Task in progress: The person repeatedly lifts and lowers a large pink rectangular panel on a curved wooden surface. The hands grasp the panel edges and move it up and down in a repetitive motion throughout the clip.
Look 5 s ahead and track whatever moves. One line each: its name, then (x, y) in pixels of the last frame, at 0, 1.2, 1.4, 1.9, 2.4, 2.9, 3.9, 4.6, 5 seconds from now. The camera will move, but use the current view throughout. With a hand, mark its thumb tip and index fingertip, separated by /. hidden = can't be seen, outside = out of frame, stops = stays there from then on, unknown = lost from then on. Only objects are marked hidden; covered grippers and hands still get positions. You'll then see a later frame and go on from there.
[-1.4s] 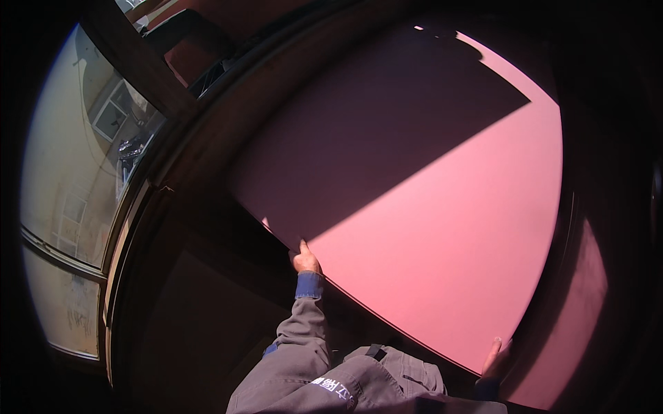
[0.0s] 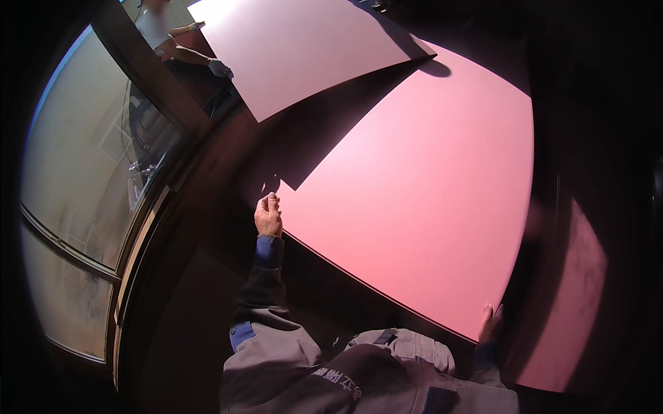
large pink panel: (306, 43) (340, 32) (360, 22) (378, 11) (424, 52) (408, 36) (436, 33) (507, 65) (496, 73)
left hand: (270, 195)/(272, 198) (406, 174)/(401, 188) (410, 187)/(410, 201) (399, 178)/(406, 189) (442, 209)/(446, 233) (425, 123)/(431, 133) (373, 180)/(376, 191) (409, 131)/(411, 155) (461, 127)/(473, 158)
right hand: (487, 306)/(497, 301) (496, 286)/(494, 292) (517, 257)/(500, 260) (521, 226)/(514, 231) (549, 300)/(538, 301) (524, 180)/(513, 187) (435, 221)/(426, 218) (619, 149)/(621, 156) (632, 166)/(631, 170)

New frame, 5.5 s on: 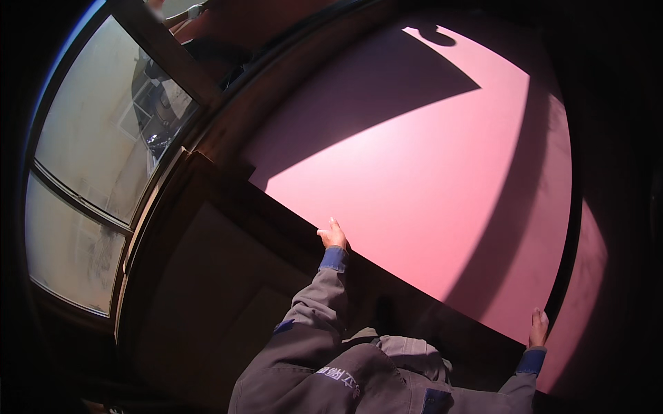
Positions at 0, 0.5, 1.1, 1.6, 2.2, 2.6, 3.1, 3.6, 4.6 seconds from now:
large pink panel: (425, 155) (351, 133) (264, 153) stops
large pink panel: hidden hidden (275, 24) (275, 24) (339, 72) (362, 104) (394, 155) (398, 210) (369, 298)
left hand: (332, 218)/(320, 230) (292, 189)/(287, 199) (285, 175)/(277, 188) (270, 169)/(269, 173) (309, 179)/(310, 186) (368, 280)/(371, 281) (376, 325)/(379, 327) (346, 353)/(349, 351) (254, 330)/(254, 335)
right hand: (538, 310)/(534, 307) (467, 293)/(470, 289) (467, 263)/(473, 262) (464, 260)/(473, 259) (471, 270)/(470, 270) (487, 277)/(477, 271) (481, 290)/(474, 281) (489, 329)/(482, 319) outside/(437, 405)

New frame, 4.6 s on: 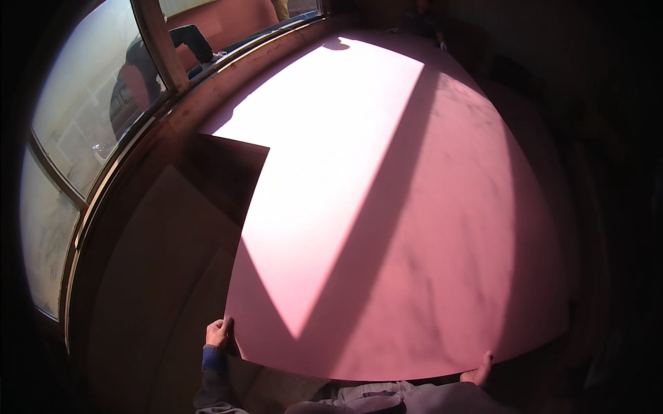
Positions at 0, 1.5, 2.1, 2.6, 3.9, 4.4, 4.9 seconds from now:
large pink panel: (394, 186) (331, 114) (321, 106) (321, 102) (226, 131) stops
large pink panel: hidden hidden hidden hidden (268, 37) (293, 56) (333, 75)
left hand: (229, 317)/(230, 328) (248, 166)/(245, 179) (228, 148)/(225, 160) (214, 154)/(210, 155) (236, 98)/(233, 105) (282, 121)/(282, 126) (347, 198)/(349, 203)
right hand: (490, 351)/(480, 342) (486, 215)/(489, 221) (435, 181)/(437, 190) (409, 163)/(410, 172) (413, 168)/(412, 175) (412, 168)/(414, 175) (454, 172)/(444, 182)

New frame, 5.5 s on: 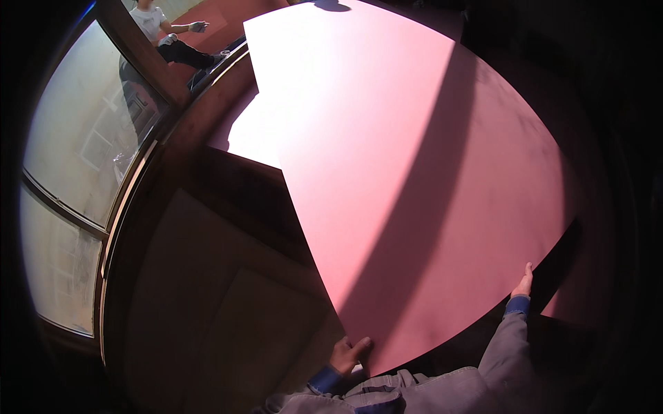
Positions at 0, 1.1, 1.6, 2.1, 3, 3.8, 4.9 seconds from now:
large pink panel: (399, 155) (311, 283) (407, 181) (392, 139) (315, 109) (331, 112) (261, 169)
left hand: (366, 339)/(368, 338) (228, 319)/(217, 311) (285, 290)/(283, 294) (292, 232)/(293, 243) (246, 162)/(245, 172) (245, 173)/(245, 178) (217, 137)/(217, 145)
right hand: (531, 260)/(519, 257) outside/(424, 403) (440, 339)/(431, 330) (558, 266)/(548, 267) (490, 217)/(485, 220) (473, 211)/(476, 214) (466, 218)/(469, 219)

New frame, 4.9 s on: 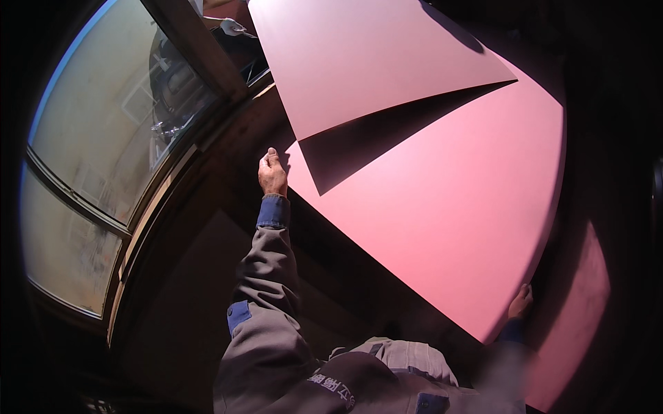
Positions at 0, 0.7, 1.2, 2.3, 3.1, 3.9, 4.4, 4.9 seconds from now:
large pink panel: (363, 52) (453, 128) (487, 245) (375, 380) (439, 360) (454, 314) (406, 217) (432, 211)
left hand: (274, 149)/(273, 155) (441, 283)/(435, 290) (427, 387)/(425, 385) (275, 356)/(273, 352) (306, 348)/(314, 352) (321, 292)/(310, 291) (298, 208)/(288, 216) (287, 194)/(290, 203)
right hand: (525, 284)/(526, 282) (543, 325)/(532, 317) (530, 368)/(522, 357) outside outside outside (483, 404)/(490, 399) (464, 392)/(467, 391)

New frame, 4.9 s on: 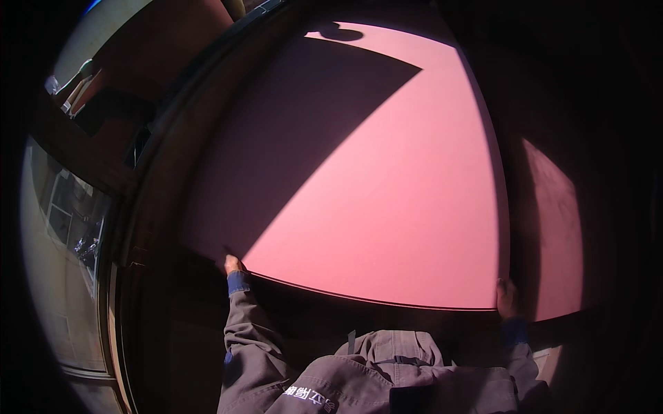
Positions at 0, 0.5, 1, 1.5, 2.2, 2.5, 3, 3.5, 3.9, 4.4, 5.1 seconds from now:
large pink panel: (357, 155) (404, 177) (404, 177) (404, 177) (404, 177) (404, 177) (404, 177) (404, 177) (404, 177) (404, 177) hidden
large pink panel: hidden outside outside outside (362, 106) (488, 198) (516, 278) (499, 395) outside outside (514, 331)
left hand: (223, 246)/(229, 254) (306, 275)/(289, 268) (364, 324)/(356, 321) (242, 249)/(232, 248) (404, 247)/(400, 258) (476, 316)/(474, 320) (495, 380)/(493, 382) outside outside outside (362, 388)/(339, 388)
right hand: (499, 280)/(501, 280) (487, 282)/(496, 280) (474, 278)/(478, 273) (481, 276)/(481, 273) (498, 279)/(494, 276) (541, 266)/(522, 263) (553, 284)/(541, 280) (555, 338)/(543, 329) (537, 389)/(530, 381) outside (591, 306)/(589, 302)

